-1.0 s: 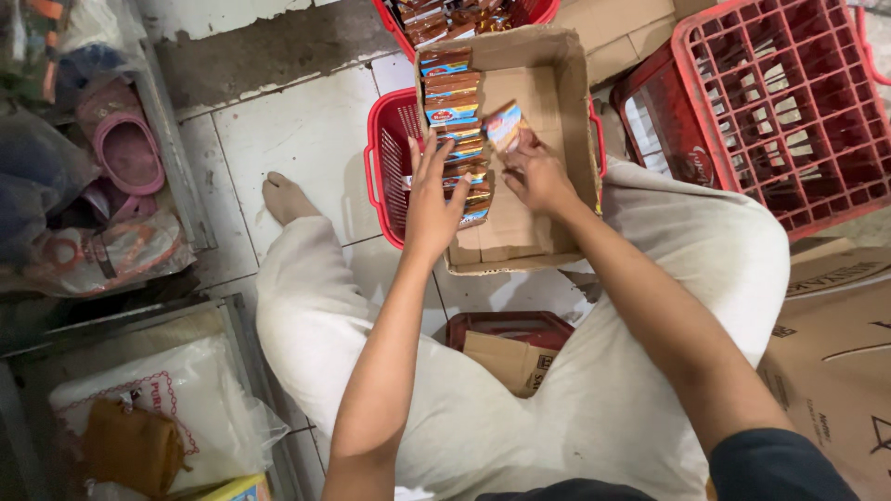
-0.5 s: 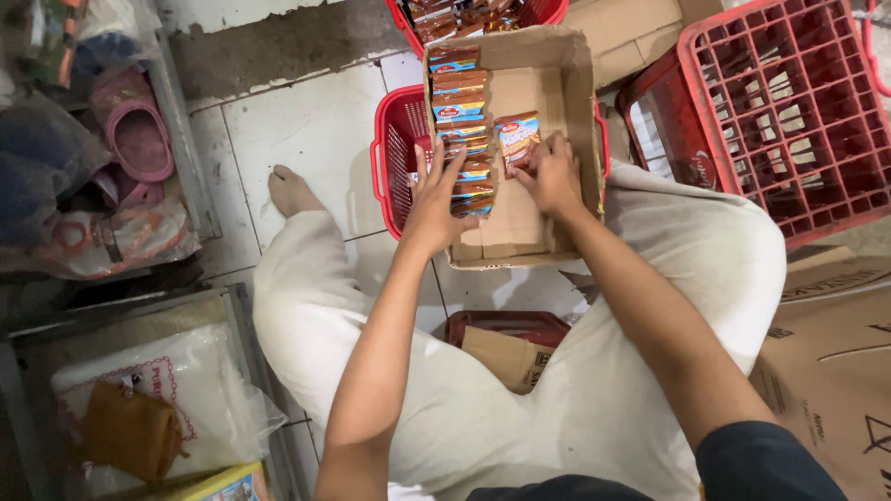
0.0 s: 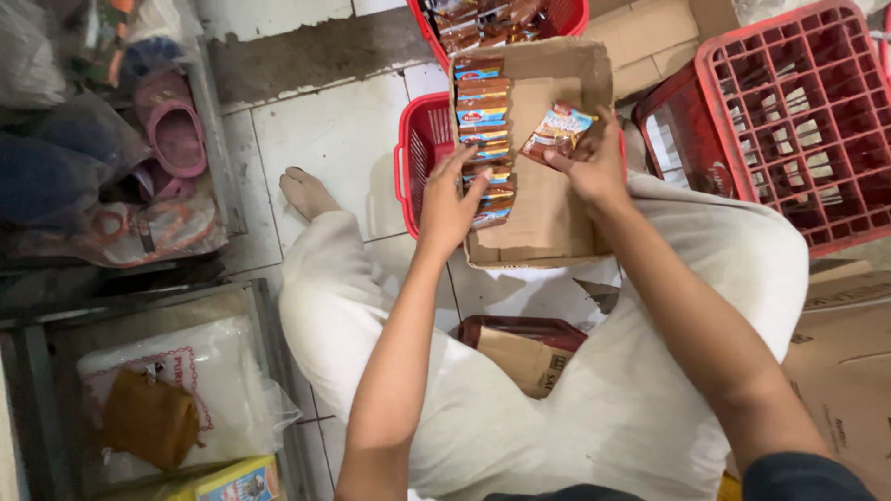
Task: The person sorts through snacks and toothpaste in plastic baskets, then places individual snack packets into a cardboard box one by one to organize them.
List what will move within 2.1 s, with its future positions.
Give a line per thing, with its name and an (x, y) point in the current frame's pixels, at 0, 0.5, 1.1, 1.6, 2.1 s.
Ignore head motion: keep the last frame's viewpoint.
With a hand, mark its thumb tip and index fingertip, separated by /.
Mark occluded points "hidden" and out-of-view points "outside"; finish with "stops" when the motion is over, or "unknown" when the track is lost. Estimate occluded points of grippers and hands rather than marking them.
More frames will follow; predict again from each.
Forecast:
brown and blue snack packet: (557, 135) (515, 183) (497, 224) stops
left hand: (489, 174)/(474, 143) (501, 178)/(496, 164) (477, 226)/(450, 172) (480, 230)/(455, 174) (487, 227)/(450, 159)
right hand: (546, 154)/(591, 104) (522, 199)/(519, 177) (495, 229)/(523, 205) (490, 230)/(513, 200) (488, 229)/(504, 179)

